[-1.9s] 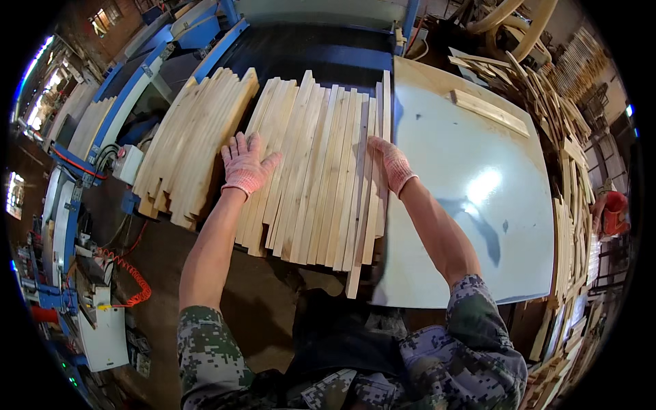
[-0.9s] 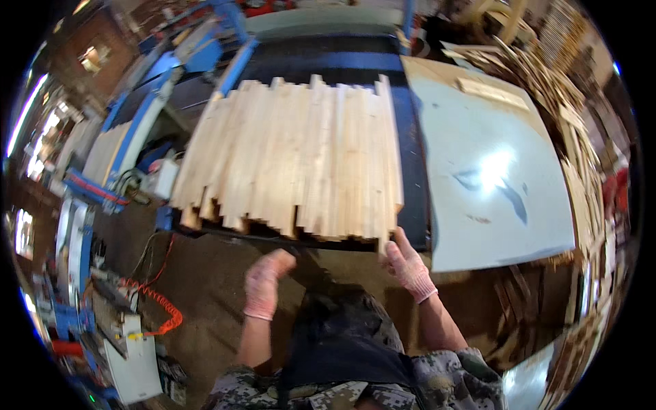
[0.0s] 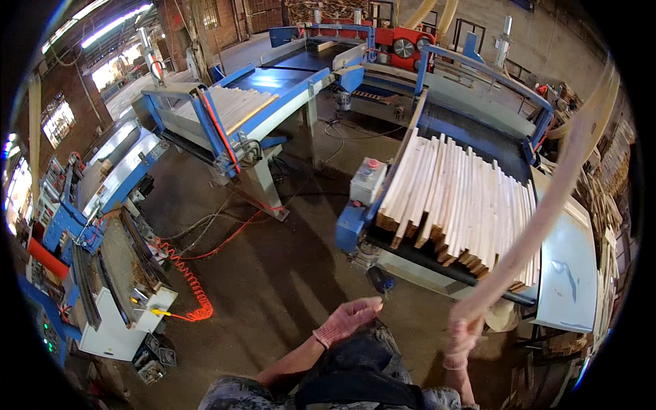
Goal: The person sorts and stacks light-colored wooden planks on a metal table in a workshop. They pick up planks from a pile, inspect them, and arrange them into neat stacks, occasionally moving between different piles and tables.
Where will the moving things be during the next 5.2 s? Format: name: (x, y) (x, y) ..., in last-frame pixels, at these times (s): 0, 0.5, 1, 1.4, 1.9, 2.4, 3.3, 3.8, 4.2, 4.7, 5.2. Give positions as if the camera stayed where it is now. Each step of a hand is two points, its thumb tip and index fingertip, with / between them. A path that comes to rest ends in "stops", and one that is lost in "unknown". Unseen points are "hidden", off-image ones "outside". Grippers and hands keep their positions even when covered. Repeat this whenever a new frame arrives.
pale wooden plank: (548, 205) (239, 134) (265, 128) (274, 86) (299, 63) (309, 43) (319, 44) (323, 45) (325, 44) (330, 48) (338, 51)
pale wooden plank: (326, 46) (326, 46) (326, 46) (326, 46) (326, 46) (326, 46) (326, 46) (326, 46) (326, 46) (338, 46) (346, 48)
left hand: (374, 312)/(378, 302) (259, 226)/(254, 208) (259, 163)/(266, 167) (280, 112)/(282, 112) (304, 74)/(313, 83) (311, 51)/(309, 56) (321, 46)/(316, 47) (323, 47)/(319, 48) (326, 46)/(321, 48) (332, 52)/(328, 51) (341, 57)/(336, 55)
right hand: (464, 318)/(484, 299) (258, 230)/(261, 207) (296, 181)/(301, 186) (339, 186)/(337, 190) (365, 174)/(363, 179) (338, 98)/(332, 103) (343, 84)/(340, 93) (344, 81)/(340, 90) (344, 85)/(340, 94) (350, 75)/(345, 87) (350, 83)/(346, 92)

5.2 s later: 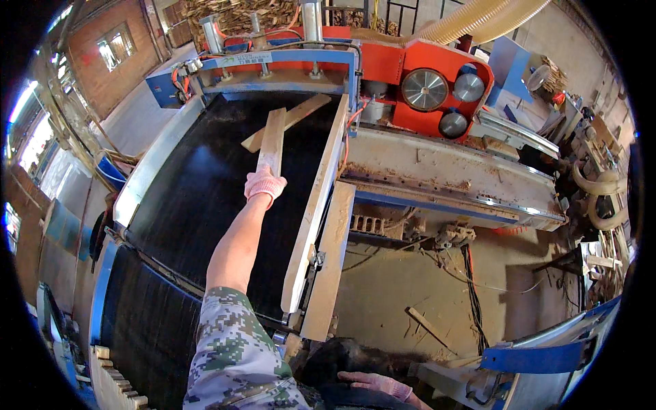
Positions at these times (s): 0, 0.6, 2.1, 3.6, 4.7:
pale wooden plank: (272, 149) (277, 149) (278, 128) hidden hidden
pale wooden plank: (288, 121) (300, 126) (407, 377) hidden hidden
left hand: (282, 181)/(267, 170) (282, 189)/(273, 177) (261, 169)/(267, 175) unknown
right hand: (354, 392)/(340, 375) (366, 377)/(354, 362) (387, 405)/(393, 400) unknown

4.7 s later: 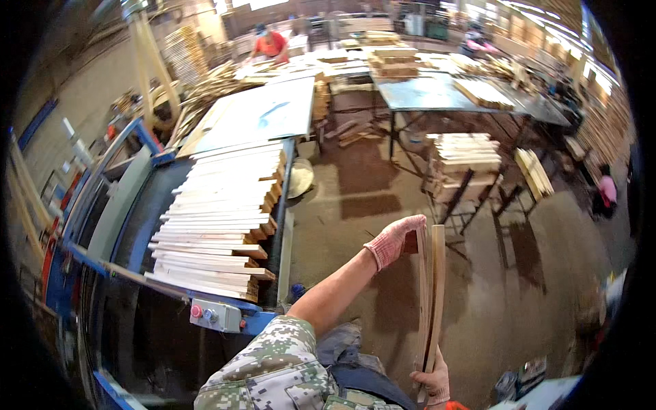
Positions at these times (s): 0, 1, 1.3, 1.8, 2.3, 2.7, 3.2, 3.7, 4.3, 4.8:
pale wooden plank: (423, 297) (346, 105) (339, 86) (291, 90) (237, 121) (242, 128) (262, 100) hidden hidden hidden
pale wooden plank: (437, 297) (352, 105) (341, 87) (293, 89) (240, 119) (244, 128) (264, 101) hidden hidden hidden
left hand: (420, 214)/(422, 225) (316, 110)/(315, 116) (299, 99)/(294, 105) (278, 105)/(272, 114) (237, 122)/(223, 140) (225, 141)/(217, 148) (282, 94)/(278, 97) (336, 86)/(336, 90) (350, 73)/(350, 78) (346, 67)/(346, 72)
right hand: (409, 375)/(429, 341) (404, 167)/(387, 162) (392, 140)/(374, 140) (336, 116)/(319, 124) (260, 137)/(260, 137) (249, 155)/(248, 158) (324, 112)/(320, 122) (370, 106)/(368, 110) (366, 86)/(366, 91) (358, 68)/(357, 70)

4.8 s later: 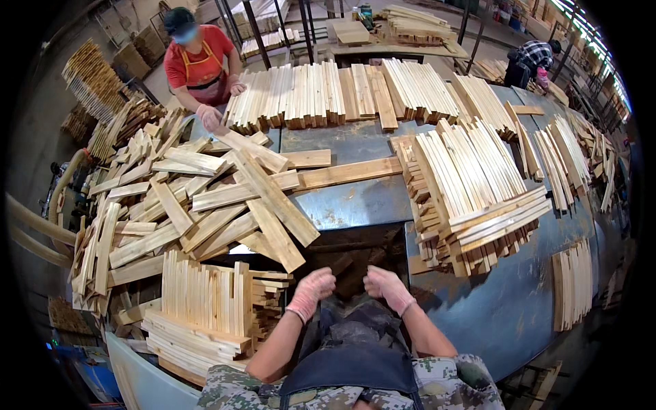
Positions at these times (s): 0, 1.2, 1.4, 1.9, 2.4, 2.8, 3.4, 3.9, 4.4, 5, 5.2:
bundle of light wooden planks: (311, 94) (314, 94) (312, 96) (314, 97) (322, 152) (324, 157) (322, 152) (321, 137) (241, 215) outside outside
left hand: (328, 277)/(329, 271) (301, 129)/(289, 127) (299, 130)/(288, 127) (297, 136)/(288, 133) (305, 194)/(291, 205) (306, 176)/(287, 186) (307, 169)/(292, 168) (302, 164)/(273, 148) (261, 286)/(207, 281) outside outside
right hand: (370, 273)/(367, 276) (341, 128)/(355, 118) (338, 125)/(349, 120) (347, 132)/(353, 131) (365, 206)/(368, 204) (353, 160)/(364, 170) (355, 154)/(361, 164) (373, 146)/(372, 159) (304, 194)/(306, 197) (231, 407)/(236, 390) outside/(225, 408)

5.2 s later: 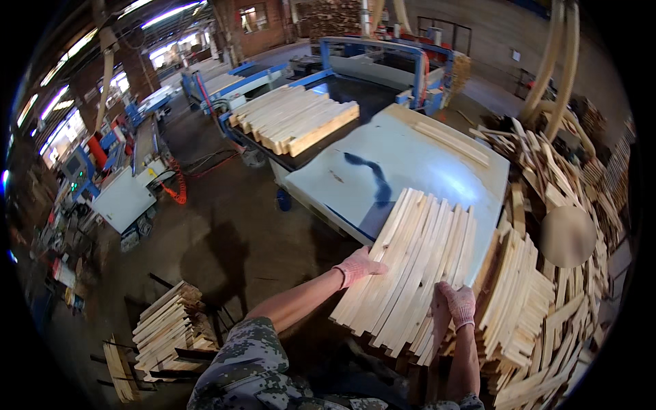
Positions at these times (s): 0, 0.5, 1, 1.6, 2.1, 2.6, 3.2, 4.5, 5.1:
bundle of light wooden planks: (412, 272) (403, 215) (397, 189) (406, 188) (422, 193) stops
small bunch of wooden planks: hidden hidden (364, 183) (375, 179) (380, 180) (376, 171) (328, 142) (336, 145) (336, 145)
light wooden slat: hidden hidden hidden hidden hidden hidden hidden (365, 153) (347, 152)
left hand: (388, 270)/(385, 258) (393, 204)/(375, 198) (377, 180)/(372, 181) (376, 174)/(373, 175) (372, 175)/(370, 179) (357, 164)/(360, 161) (273, 129)/(274, 121) (232, 110)/(228, 101) (231, 112)/(228, 102)
right hand: (446, 284)/(456, 293) (441, 218)/(443, 230) (429, 189)/(434, 202) (431, 188)/(442, 198) (369, 185)/(381, 172) (359, 172)/(381, 166) (313, 144)/(329, 142) (368, 168)/(372, 174) (361, 133)/(360, 147)

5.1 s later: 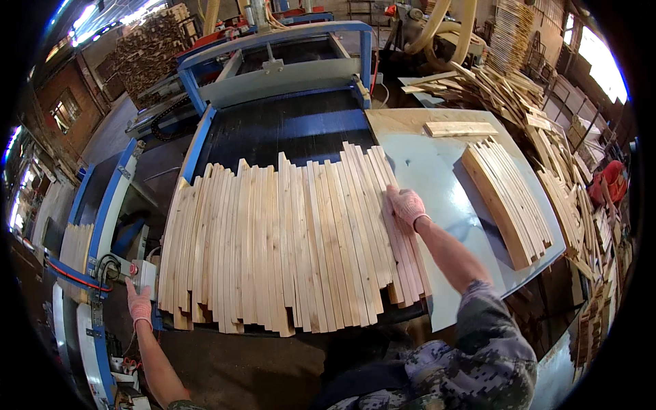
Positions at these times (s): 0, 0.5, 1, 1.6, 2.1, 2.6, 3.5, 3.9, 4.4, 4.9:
light wooden slat: (404, 220) (379, 127) (379, 127) (379, 127) (379, 127) (379, 127) hidden hidden hidden hidden
flat knotted wooden plank: hidden hidden hidden hidden (504, 208) (493, 213) (534, 365) outside outside outside
left hand: (144, 293)/(123, 279) (140, 291)/(125, 279) (203, 290)/(197, 275) (439, 270)/(429, 254) (504, 226)/(483, 212) (480, 236)/(473, 228) (498, 232)/(486, 213) (475, 233)/(477, 221) (506, 332)/(506, 322) (499, 354)/(498, 346)
right hand: (400, 183)/(399, 200) (444, 207)/(437, 221) (455, 229)/(450, 226) (489, 248)/(490, 231) (540, 252)/(544, 237) (498, 236)/(496, 218) (500, 372)/(501, 371) outside outside outside

